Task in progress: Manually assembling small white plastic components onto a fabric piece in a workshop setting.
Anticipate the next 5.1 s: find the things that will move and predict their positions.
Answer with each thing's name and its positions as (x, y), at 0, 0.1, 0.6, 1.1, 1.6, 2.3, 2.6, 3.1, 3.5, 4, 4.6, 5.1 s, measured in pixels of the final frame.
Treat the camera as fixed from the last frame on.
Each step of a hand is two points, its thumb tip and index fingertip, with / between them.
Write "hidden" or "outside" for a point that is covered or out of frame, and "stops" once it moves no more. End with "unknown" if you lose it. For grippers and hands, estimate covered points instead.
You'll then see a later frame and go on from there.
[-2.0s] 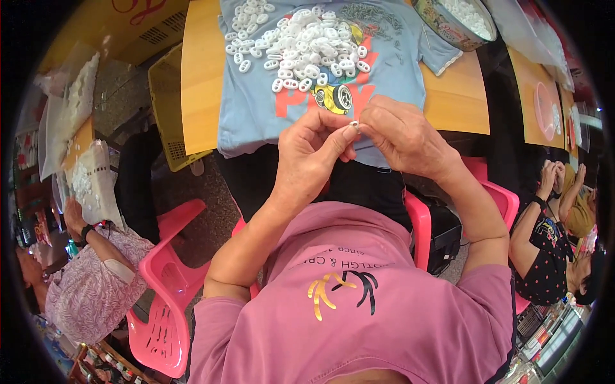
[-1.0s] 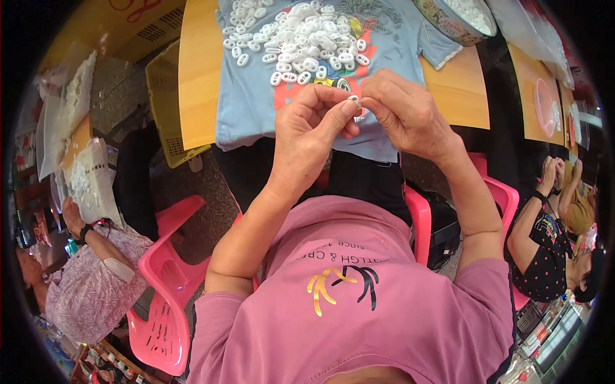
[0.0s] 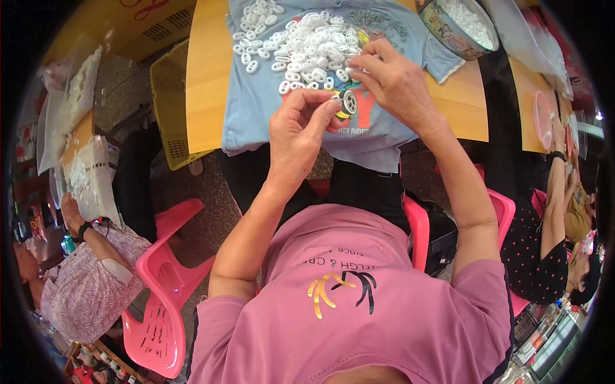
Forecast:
white plastic cord-lock insert: (335, 98) (335, 94) (346, 84) (344, 82) (346, 80) (349, 84) (354, 90) (331, 122) (235, 104) hidden hidden hidden
white oval cord-lock shell: (350, 71) (352, 68) (362, 75) (360, 77) (357, 78) (354, 80) (360, 83) (336, 119) (239, 103) hidden hidden hidden
left hand: (335, 103)/(335, 98) (335, 101)/(334, 97) (344, 87)/(343, 86) (345, 87)/(344, 85) (345, 84)/(345, 83) (348, 87)/(348, 87) (348, 95)/(350, 88) (338, 127)/(359, 116) (245, 103)/(253, 85) (153, 99)/(137, 96) (226, 84)/(214, 63) (342, 96)/(341, 83)
right hand: (360, 71)/(357, 61) (359, 72)/(358, 60) (375, 81)/(362, 65) (369, 86)/(364, 69) unknown

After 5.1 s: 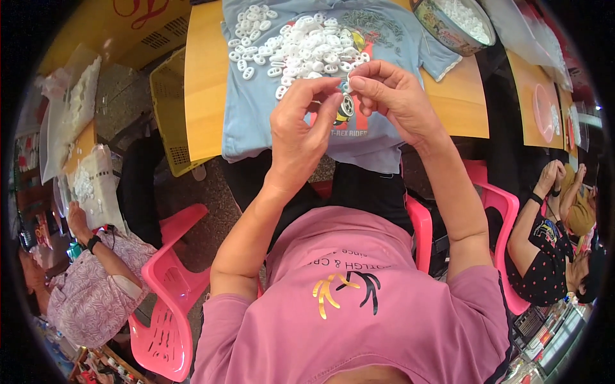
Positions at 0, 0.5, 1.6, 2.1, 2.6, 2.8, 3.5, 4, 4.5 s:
white plastic cord-lock insert: (348, 84) (355, 89) (361, 112) (354, 109) (357, 103) (360, 103) (360, 103) (357, 98) (358, 114)
small metal spring: hidden hidden hidden hidden (374, 94) (368, 100) (366, 103) (361, 98) (363, 118)
left hand: (338, 99)/(337, 86) (350, 95)/(348, 90) (357, 111)/(358, 110) (350, 108)/(351, 107) (354, 105)/(353, 102) (359, 107)/(356, 103) (361, 108)/(358, 103) (359, 103)/(359, 101) (357, 118)/(356, 116)
right hand: (357, 81)/(351, 79) (365, 94)/(360, 82) (400, 75)/(398, 71) (392, 71)/(395, 65) (383, 88)/(371, 81) (377, 93)/(365, 89) (376, 97)/(365, 93) (370, 96)/(362, 93) (371, 118)/(371, 112)

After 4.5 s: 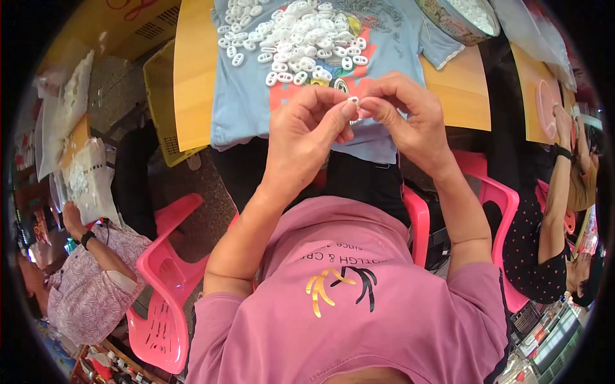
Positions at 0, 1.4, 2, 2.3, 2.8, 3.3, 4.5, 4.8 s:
white plastic cord-lock insert: (353, 101) (302, 98) (328, 86) (321, 84) (325, 86) (338, 87) (332, 89) (325, 85)
white oval cord-lock shell: (324, 75) (318, 72) (343, 76) (346, 80) (347, 84) (353, 84) (334, 86) (328, 80)
left hand: (351, 105)/(350, 103) (300, 102)/(301, 100) (328, 91)/(328, 82) (318, 86)/(319, 81) (322, 88)/(325, 85) (332, 90)/(336, 89) (330, 93)/(330, 94) (319, 93)/(319, 82)
right hand: (366, 105)/(367, 99) (333, 76)/(333, 61) (350, 78)/(340, 65) (356, 80)/(343, 68) (359, 85)/(346, 69) (366, 84)/(356, 69) (346, 89)/(338, 75) (341, 84)/(328, 67)

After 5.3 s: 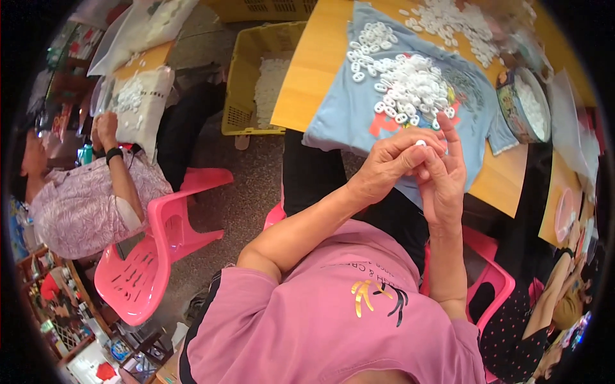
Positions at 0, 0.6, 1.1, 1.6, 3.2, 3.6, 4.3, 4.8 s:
white plastic cord-lock insert: (420, 145) (271, 43) hidden hidden hidden hidden hidden hidden
white oval cord-lock shell: (421, 143) (273, 41) hidden hidden hidden hidden hidden hidden
left hand: (422, 148)/(437, 150) (287, 45)/(281, 32) (357, 102)/(362, 85) (401, 139)/(413, 129) (429, 159)/(433, 149) (435, 150)/(435, 149) (430, 164)/(439, 155) (427, 158)/(429, 152)
right hand: (428, 150)/(438, 116) (469, 130)/(468, 110) (457, 128)/(459, 122) (433, 129)/(438, 124) (443, 157)/(439, 153) (446, 155)/(441, 147) (443, 163)/(434, 163) (437, 160)/(436, 157)

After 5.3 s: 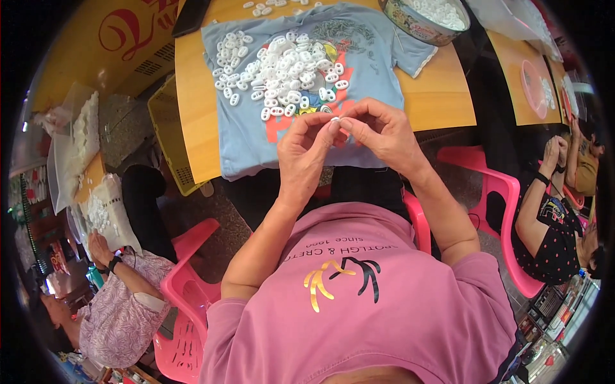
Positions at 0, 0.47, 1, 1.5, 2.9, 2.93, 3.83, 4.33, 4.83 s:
white plastic cord-lock insert: (335, 120) (346, 127) (340, 124) (338, 125) (340, 115) (340, 115) (337, 116) (325, 113) (332, 137)
small metal spring: hidden hidden hidden hidden (346, 113) (346, 113) (344, 117) (331, 114) hidden
right hand: (347, 124)/(343, 121) (358, 125)/(347, 114) (350, 123)/(356, 118) (381, 67)/(385, 63) (355, 105)/(340, 102) (355, 105)/(340, 103) (351, 113)/(345, 109) (339, 115)/(338, 112) (343, 142)/(343, 141)

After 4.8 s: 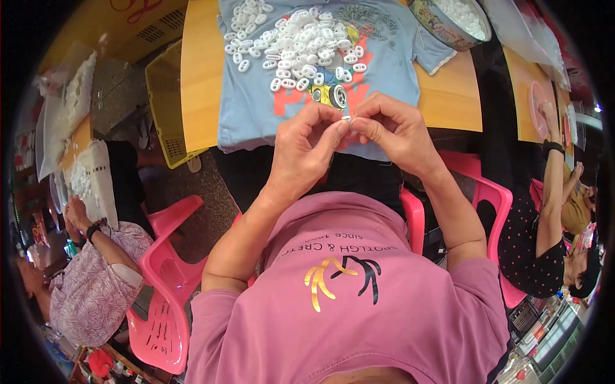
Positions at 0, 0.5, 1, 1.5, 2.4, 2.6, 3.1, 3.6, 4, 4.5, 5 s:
white plastic cord-lock insert: (346, 118) (348, 123) (320, 106) (323, 88) (348, 89) (349, 89) (346, 89) (348, 91) (347, 95) (332, 115) (244, 103)
white oval cord-lock shell: (347, 76) (347, 76) (342, 73) (350, 70) (366, 83) (365, 83) (360, 84) (353, 88) (353, 90) (330, 114) (249, 102)
left hand: (345, 125)/(343, 120) (346, 128)/(340, 127) (321, 109)/(320, 111) (323, 90)/(325, 90) (347, 89)/(347, 89) (346, 90)/(347, 91) (346, 91)/(347, 95) (350, 95)/(348, 99) (350, 101)/(349, 87) (338, 122)/(358, 108) (250, 106)/(259, 84)
right hand: (357, 125)/(357, 124) (360, 124)/(363, 121) (348, 71)/(355, 68) (359, 67)/(352, 66) (378, 86)/(363, 72) (378, 85)/(363, 72) (371, 89)/(360, 74) (361, 93)/(353, 79) (363, 92)/(354, 68) (346, 114)/(346, 63) (323, 110)/(315, 66)

